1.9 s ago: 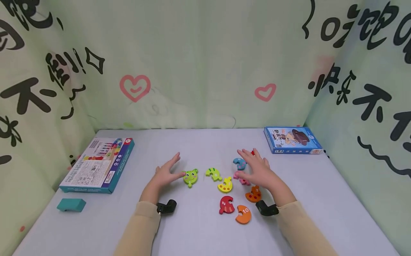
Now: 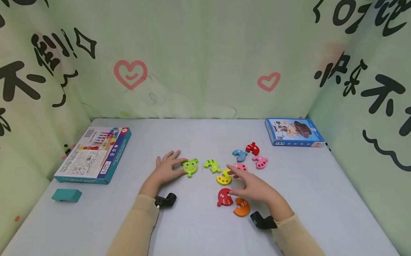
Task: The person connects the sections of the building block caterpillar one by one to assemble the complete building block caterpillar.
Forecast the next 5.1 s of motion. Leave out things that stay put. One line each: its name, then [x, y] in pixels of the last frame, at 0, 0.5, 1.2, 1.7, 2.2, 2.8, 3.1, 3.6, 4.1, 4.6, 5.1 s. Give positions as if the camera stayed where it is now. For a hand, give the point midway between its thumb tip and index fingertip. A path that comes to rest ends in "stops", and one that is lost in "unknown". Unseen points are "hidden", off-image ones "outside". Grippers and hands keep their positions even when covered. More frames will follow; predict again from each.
red number 2 block: [225, 197] [225, 197] [225, 196] [228, 186] [225, 179] [210, 175] [205, 174] [199, 177] [195, 179] [192, 176] [190, 177]
right hand: [232, 178] [227, 189] [227, 195] [229, 185] [228, 178] [212, 173] [206, 170] [201, 173] [198, 176] stops

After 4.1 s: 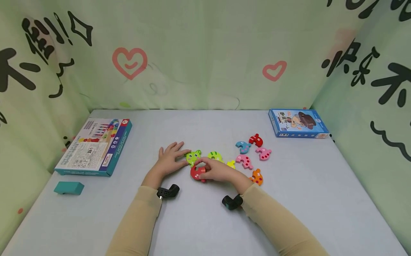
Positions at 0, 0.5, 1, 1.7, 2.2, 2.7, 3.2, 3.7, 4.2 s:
right hand: [202, 169] [200, 168] [199, 167] [201, 166] [202, 167] [202, 167] [202, 168] [202, 168] [208, 164]

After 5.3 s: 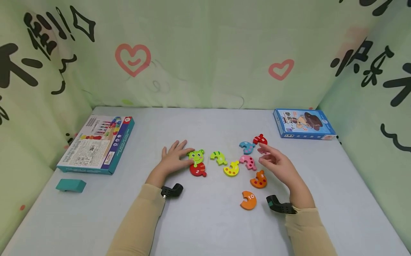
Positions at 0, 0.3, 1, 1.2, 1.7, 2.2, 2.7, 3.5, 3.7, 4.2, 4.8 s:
orange block with red dots: [259, 181] [259, 181] [259, 181] [258, 180] [259, 180] [260, 180] [256, 175] [212, 171] [210, 172] [206, 174] [206, 175]
right hand: [263, 151] [263, 160] [262, 174] [261, 176] [262, 176] [261, 176] [257, 172] [215, 168] [213, 169] [210, 173] [210, 173]

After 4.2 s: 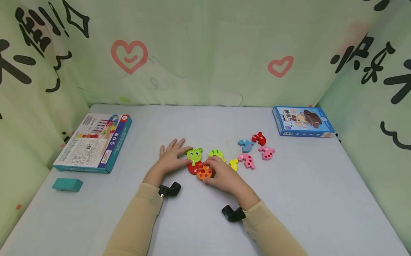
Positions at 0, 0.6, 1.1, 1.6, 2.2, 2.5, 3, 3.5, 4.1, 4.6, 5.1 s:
pink dotted number 4 block: [267, 153] [267, 153] [267, 153] [267, 153] [267, 153] [267, 153] [267, 152] [266, 153] [255, 151] [221, 157] [214, 164]
right hand: [208, 171] [208, 171] [212, 168] [233, 159] [252, 154] [265, 149] [268, 150] [268, 152] [257, 150] [222, 157] [216, 164]

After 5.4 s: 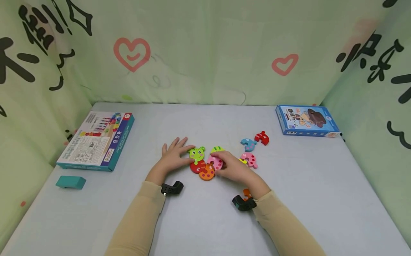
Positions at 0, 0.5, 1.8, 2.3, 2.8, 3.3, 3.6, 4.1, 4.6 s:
right hand: [218, 162] [217, 161] [224, 155] [228, 148] [224, 148] [223, 150] [223, 153] stops

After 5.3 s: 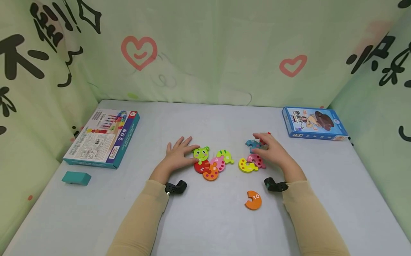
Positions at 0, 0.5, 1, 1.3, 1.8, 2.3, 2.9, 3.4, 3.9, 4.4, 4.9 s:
blue caterpillar block: [253, 146] [253, 146] [253, 146] [253, 146] [256, 146] [255, 146] [235, 158] [234, 161] stops
right hand: [257, 142] [259, 144] [259, 145] [257, 145] [259, 145] [256, 145] [236, 156] [236, 160] [237, 161] [237, 161] [252, 153]

